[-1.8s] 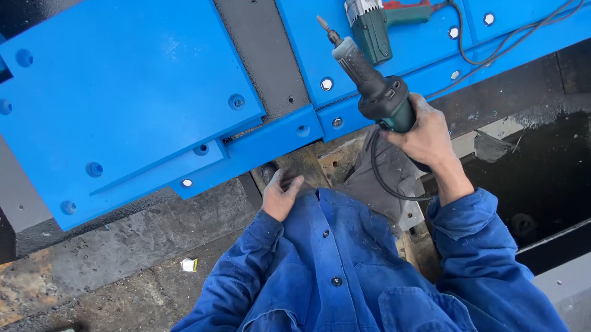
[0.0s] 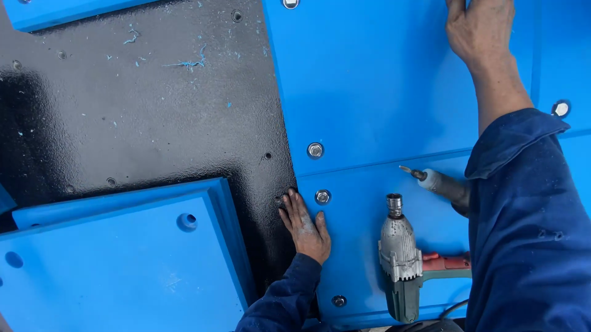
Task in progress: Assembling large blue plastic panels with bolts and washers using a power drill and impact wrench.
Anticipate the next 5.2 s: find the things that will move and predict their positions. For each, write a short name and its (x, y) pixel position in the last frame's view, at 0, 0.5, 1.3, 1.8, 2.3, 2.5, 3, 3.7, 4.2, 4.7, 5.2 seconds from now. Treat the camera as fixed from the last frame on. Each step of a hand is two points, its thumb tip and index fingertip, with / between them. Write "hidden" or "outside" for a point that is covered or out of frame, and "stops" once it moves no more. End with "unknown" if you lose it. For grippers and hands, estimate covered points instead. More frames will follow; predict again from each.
pair of steel hex bolts: hidden hidden (320, 113) (346, 194) (363, 231) stops
left hand: (320, 214)/(295, 196) (329, 227)/(304, 208) (321, 217)/(298, 198) (310, 207)/(291, 188) (311, 206)/(292, 188) (308, 207)/(289, 190) (308, 209)/(289, 192) (316, 212)/(295, 194) (320, 214)/(299, 196) stops

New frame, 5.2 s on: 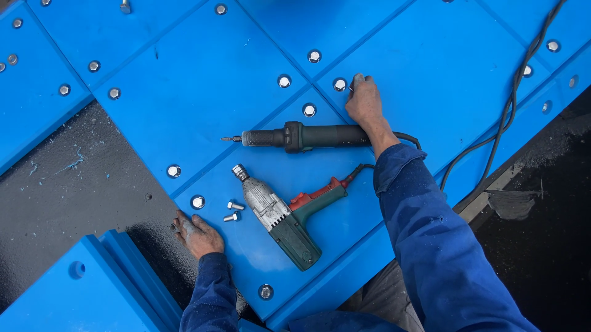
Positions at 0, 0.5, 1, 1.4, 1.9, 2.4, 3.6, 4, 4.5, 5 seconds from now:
steel hex bolt: (350, 89) (341, 259) (352, 317) outside outside outside outside outside outside outside
steel washer: hidden (326, 268) outside outside outside (259, 270) hidden hidden hidden hidden
narrow blue plastic strip: (251, 326) (251, 326) (251, 326) (251, 326) (251, 326) (251, 326) (251, 326) (251, 326) outside outside
left hand: (194, 216)/(177, 213) (192, 216)/(175, 212) (237, 260)/(231, 249) (317, 329)/(321, 321) (302, 323)/(302, 313) (249, 256)/(245, 252) outside outside outside outside
right hand: (355, 94)/(357, 87) (322, 257)/(328, 257) (334, 318)/(338, 317) outside outside outside/(346, 331) outside outside outside outside

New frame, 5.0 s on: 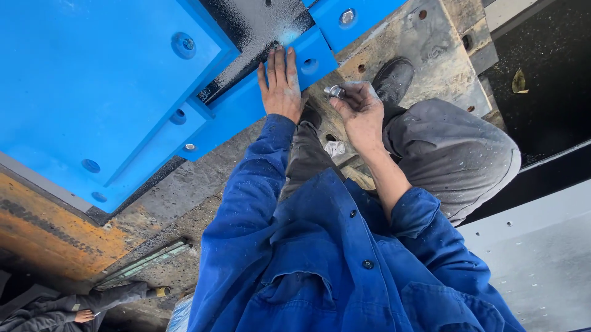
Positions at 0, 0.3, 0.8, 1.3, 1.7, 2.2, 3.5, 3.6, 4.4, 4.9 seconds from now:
steel hex bolt: (335, 91) (329, 95) (313, 85) (328, 72) (326, 69) (338, 70) (324, 75) (320, 62) (304, 50) (302, 51)
steel washer: (336, 91) (331, 94) (315, 85) (332, 72) hidden hidden hidden hidden (303, 49) hidden
narrow blue plastic strip: (251, 101) (247, 96) (277, 83) (239, 106) (232, 101) (230, 99) (245, 100) (238, 93) (236, 97) (232, 98)
left hand: (294, 85)/(291, 49) (295, 80)/(287, 40) (303, 61)/(269, 6) (267, 90)/(273, 51) (275, 88)/(262, 43) (282, 89)/(257, 42) (270, 75)/(270, 36) (282, 80)/(267, 36) (289, 83)/(268, 35) (283, 82)/(271, 36)
right hand: (332, 102)/(341, 90) (331, 101)/(339, 86) (314, 91)/(320, 79) (328, 78)/(334, 71) (336, 69)/(332, 68) (343, 70)/(340, 67) (332, 74)/(328, 72) (329, 69)/(325, 68) (300, 59)/(308, 47) (299, 60)/(304, 47)

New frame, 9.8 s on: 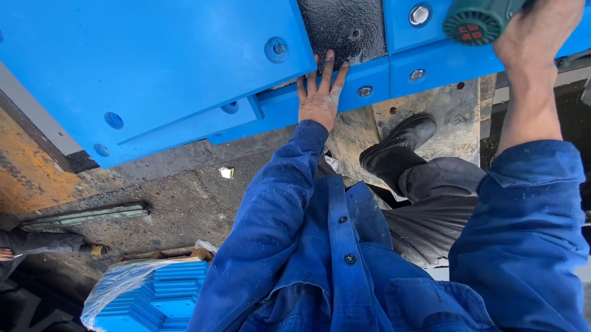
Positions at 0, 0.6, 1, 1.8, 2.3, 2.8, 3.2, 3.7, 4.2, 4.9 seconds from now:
green and silver impact wrench: hidden (397, 173) (391, 164) (393, 151) (394, 155) (394, 156) (393, 160) (393, 165) (389, 165) (394, 166)
left hand: (319, 98)/(347, 64) (322, 103)/(347, 61) (319, 101)/(346, 61) (317, 99)/(347, 60) (319, 99)/(347, 60) (319, 103)/(346, 64) (318, 103)/(345, 64) (321, 107)/(343, 66) (334, 116)/(341, 69) (335, 123)/(337, 76)

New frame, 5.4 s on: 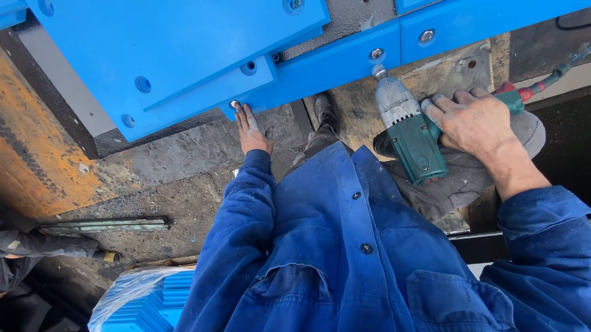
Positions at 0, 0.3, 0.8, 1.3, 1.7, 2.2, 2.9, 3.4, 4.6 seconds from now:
green and silver impact wrench: (408, 127) (409, 125) (432, 19) outside outside outside outside hidden hidden
left hand: (274, 128)/(246, 102) (270, 123)/(237, 105) (215, 103)/(209, 102) (234, 95)/(232, 97) (233, 99)/(231, 99) (221, 92)/(220, 91) (234, 110)/(234, 106) (254, 180)/(252, 176) (102, 216)/(108, 218)
right hand: (447, 131)/(430, 105) (451, 131)/(437, 108) (460, 47)/(466, 23) outside outside (357, 112)/(365, 95) (350, 169)/(354, 153) (320, 197)/(322, 184) (5, 153)/(5, 144)

